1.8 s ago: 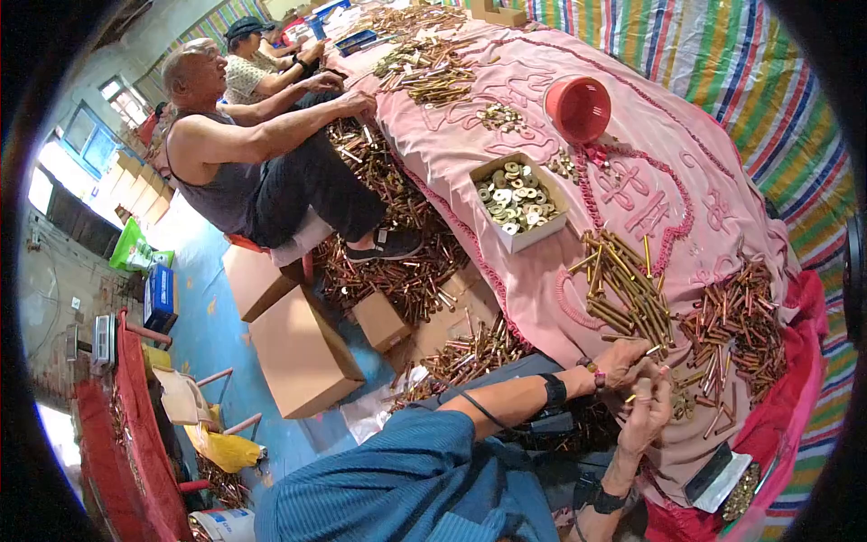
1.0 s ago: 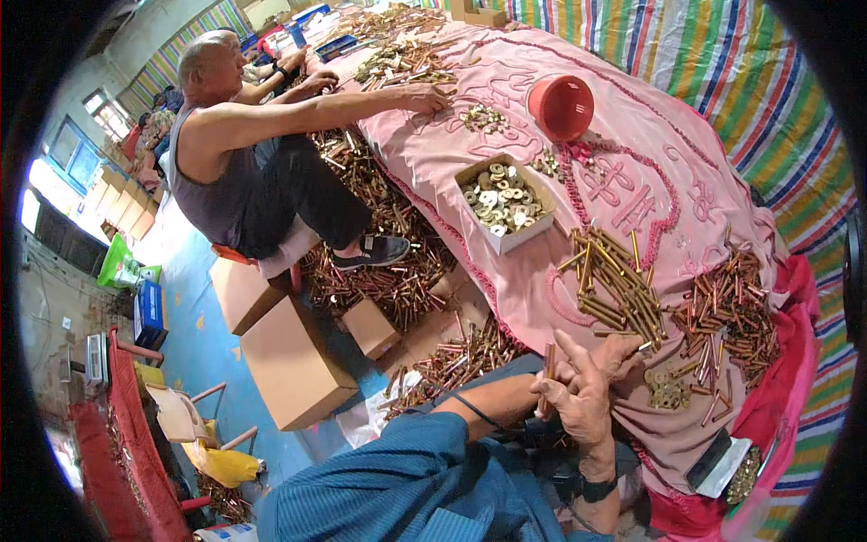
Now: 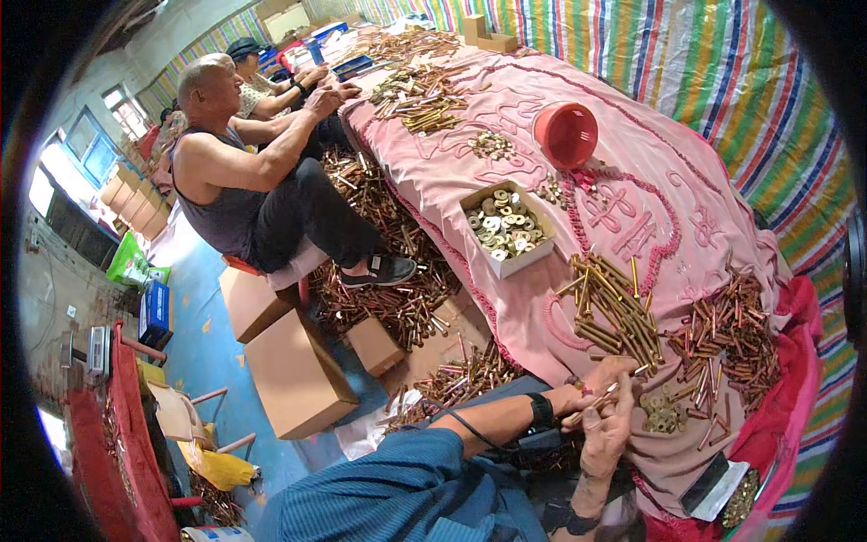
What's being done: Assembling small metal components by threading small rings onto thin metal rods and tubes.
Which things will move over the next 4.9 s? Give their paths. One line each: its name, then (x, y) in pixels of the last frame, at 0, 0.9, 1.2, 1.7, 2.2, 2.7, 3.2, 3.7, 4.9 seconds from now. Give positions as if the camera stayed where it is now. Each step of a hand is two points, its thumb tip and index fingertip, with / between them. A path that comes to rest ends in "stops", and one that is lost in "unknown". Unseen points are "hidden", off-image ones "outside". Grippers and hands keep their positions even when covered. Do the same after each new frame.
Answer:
brass bolt: (639, 370) (626, 354) (627, 360) (631, 366) (629, 372) (634, 371) (628, 359) (624, 352) (623, 362)
copper sleeve tube: (593, 404) (658, 438) (660, 425) (664, 402) (667, 377) (666, 367) (630, 362) (618, 359) (617, 369)
brass washer: hidden hidden (643, 396) (650, 392) (644, 366) hidden hidden hidden hidden
left hand: (635, 384)/(638, 378) (630, 367)/(625, 371) (632, 370)/(625, 372) (632, 375)/(630, 375) (628, 380)/(629, 376) (629, 378)/(628, 379) (627, 379)/(636, 351) (626, 369)/(627, 360) (626, 375)/(625, 371)
right hand: (588, 407)/(620, 374) (659, 427)/(670, 415) (644, 402)/(651, 398) (653, 390)/(653, 389) (661, 363)/(653, 367) (702, 357)/(688, 335) (635, 359)/(647, 346) (685, 402)/(687, 390) (691, 453)/(694, 450)

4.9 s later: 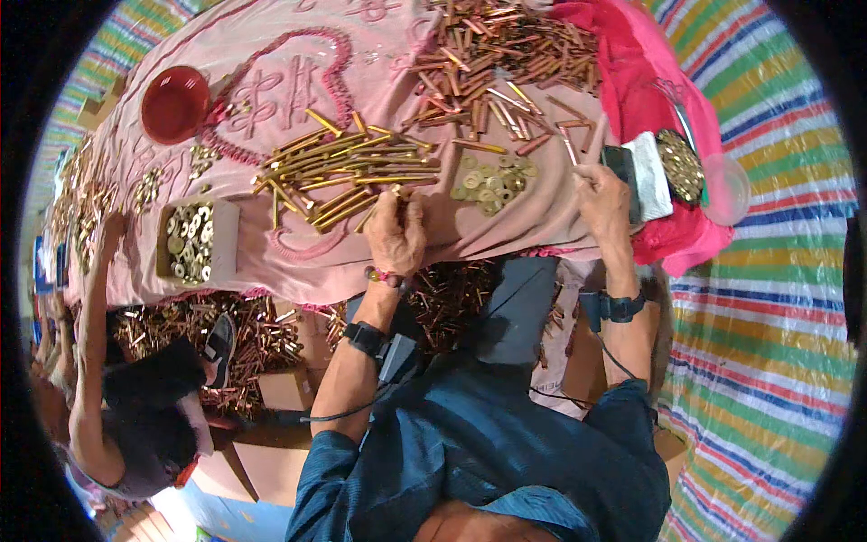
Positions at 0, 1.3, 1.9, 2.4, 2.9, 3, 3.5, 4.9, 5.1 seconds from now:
handful of brass nuts: hidden (665, 136) (628, 136) (544, 161) (537, 164) stops
right hand: (572, 178)/(573, 171) (674, 140)/(672, 135) (630, 118)/(623, 121) (550, 123)/(542, 138) (566, 144)/(567, 146) (561, 156)/(563, 153) (537, 164)/(539, 153) (470, 156)/(476, 152) (486, 151)/(487, 138)

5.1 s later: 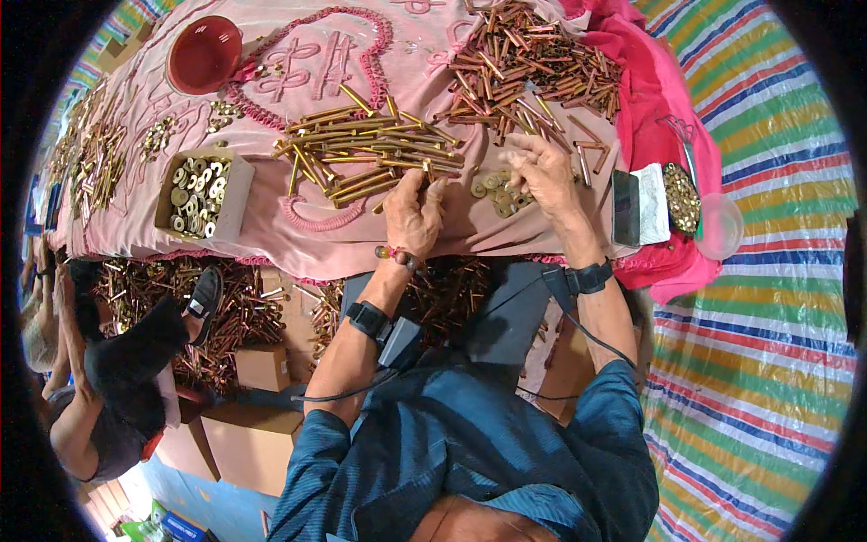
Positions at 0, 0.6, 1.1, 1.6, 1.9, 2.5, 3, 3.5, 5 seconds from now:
brass bolt: (427, 171) (442, 179) (445, 180) (444, 180) (446, 179) (447, 181) (444, 182) (445, 180) (462, 179)
copper sleeve tube: (424, 184) (439, 192) (442, 192) (441, 193) (443, 192) (443, 194) (440, 195) (442, 193) (457, 190)
small brass nut: hidden hidden hidden hidden hidden hidden hidden (555, 191) (467, 170)
left hand: (441, 183)/(437, 188) (455, 191)/(451, 193) (454, 193)/(449, 194) (454, 188)/(451, 188) (454, 187)/(451, 185) (455, 188)/(453, 184) (453, 188)/(450, 188) (453, 189)/(449, 187) (462, 199)/(462, 182)
right hand: (509, 155)/(509, 143) (531, 167)/(534, 162) (544, 156)/(546, 156) (557, 186)/(557, 181) (540, 174)/(538, 169) (514, 153)/(511, 148) (555, 191)/(559, 183) (555, 198)/(562, 191) (474, 179)/(469, 159)

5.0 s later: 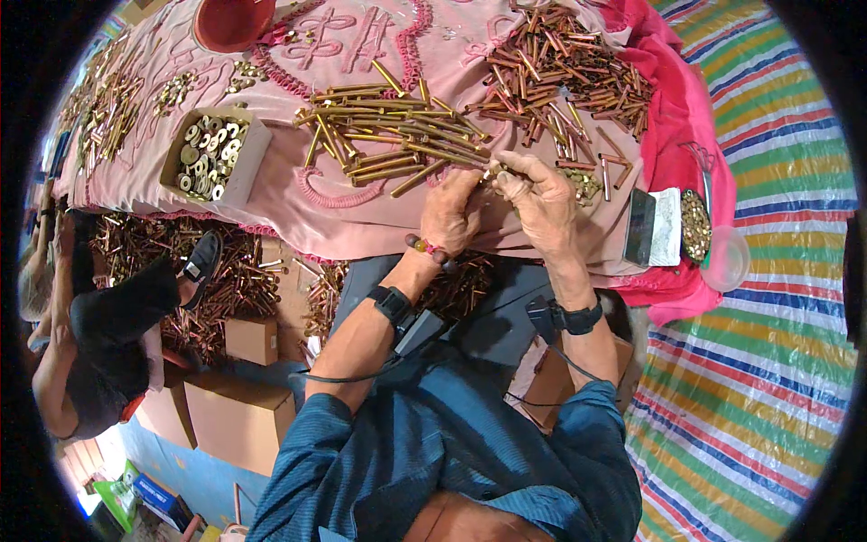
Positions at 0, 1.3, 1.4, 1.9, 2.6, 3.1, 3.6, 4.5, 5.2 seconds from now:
brass bolt: (486, 175) (489, 183) (489, 181) (491, 181) (491, 181) (489, 184) (484, 185) (500, 228) hidden
copper sleeve tube: (480, 184) hidden hidden hidden hidden hidden hidden (495, 223) hidden
small brass nut: (494, 167) (503, 175) (506, 174) (517, 164) (505, 166) (494, 182) (490, 180) (512, 239) hidden
left hand: (483, 194)/(486, 177) (484, 195)/(488, 177) (483, 195)/(491, 176) (484, 197)/(492, 175) (484, 196)/(492, 175) (483, 200)/(489, 183) (482, 196)/(491, 179) (497, 227)/(489, 205) (461, 191)/(454, 204)
right hand: (501, 176)/(498, 156) (510, 174)/(511, 161) (511, 174)/(514, 160) (520, 170)/(526, 157) (511, 177)/(514, 160) (498, 181)/(515, 169) (494, 178)/(509, 173) (530, 189)/(530, 214) (458, 164)/(463, 152)

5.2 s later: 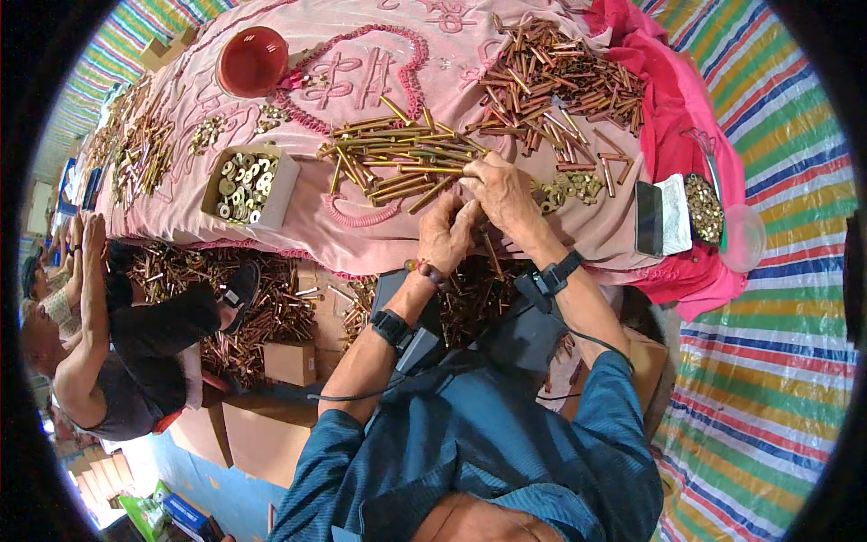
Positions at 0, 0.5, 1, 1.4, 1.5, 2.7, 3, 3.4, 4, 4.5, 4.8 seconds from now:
brass bolt: (454, 172) (460, 170) (506, 198) (476, 186) (475, 186) (480, 184) (481, 183) (481, 184) (484, 187) (495, 191) (493, 193)
copper sleeve tube: (576, 167) (576, 167) (576, 167) (576, 167) (574, 168) (598, 199) (583, 194) (598, 190) (585, 193) (526, 189) (520, 192)
brass washer: hidden hidden hidden hidden hidden hidden hidden hidden (572, 193) (504, 175) (496, 182)
left hand: (475, 203)/(471, 217) (458, 199)/(453, 192) (491, 202)/(491, 190) (488, 192)/(477, 198) (489, 193)/(477, 199) (487, 197)/(484, 186) (488, 197)/(485, 186) (491, 194)/(479, 197) (491, 198)/(482, 195) (497, 203)/(493, 196) (496, 202)/(493, 197)
right hand: (471, 180)/(474, 168) (466, 173)/(467, 163) (523, 208)/(521, 205) (591, 173)/(593, 162) (588, 175)/(589, 163) (584, 196)/(584, 196) (570, 193)/(580, 197) (584, 189)/(584, 189) (572, 194)/(586, 194) (515, 173)/(514, 181) (510, 175)/(507, 182)

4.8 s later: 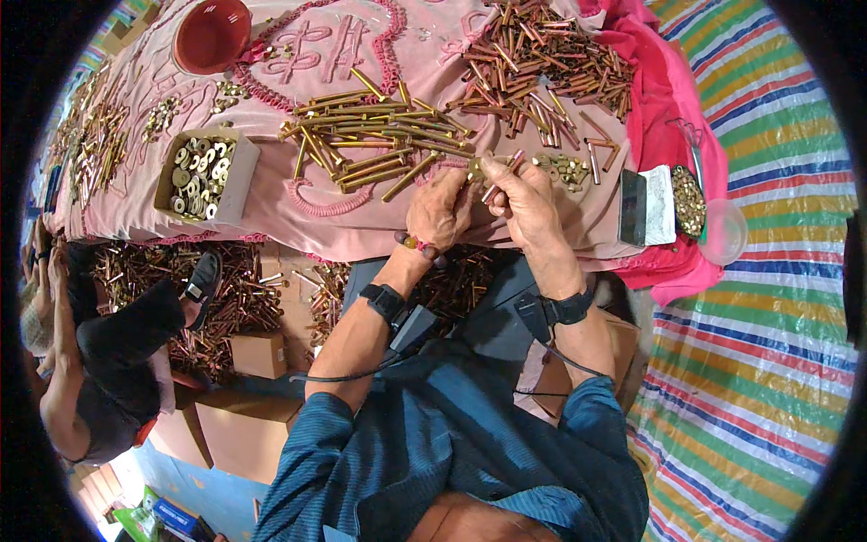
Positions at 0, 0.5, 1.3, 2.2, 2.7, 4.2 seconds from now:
brass bolt: (470, 178) (473, 173) (455, 167) (469, 173) (469, 175) (482, 171)
copper sleeve tube: (501, 179) (504, 151) (453, 178) (464, 185) hidden hidden
small brass nut: hidden hidden (559, 172) (505, 160) (472, 172) (497, 175)
left hand: (474, 187)/(469, 181) (475, 189)/(474, 179) (464, 186)/(456, 166) (469, 192)/(470, 171) (468, 192)/(471, 169) (466, 199)/(471, 184)
right hand: (492, 160)/(487, 166) (501, 147)/(509, 125) (554, 177)/(559, 169) (514, 161)/(504, 154) (474, 172)/(473, 157) (465, 175)/(481, 162)

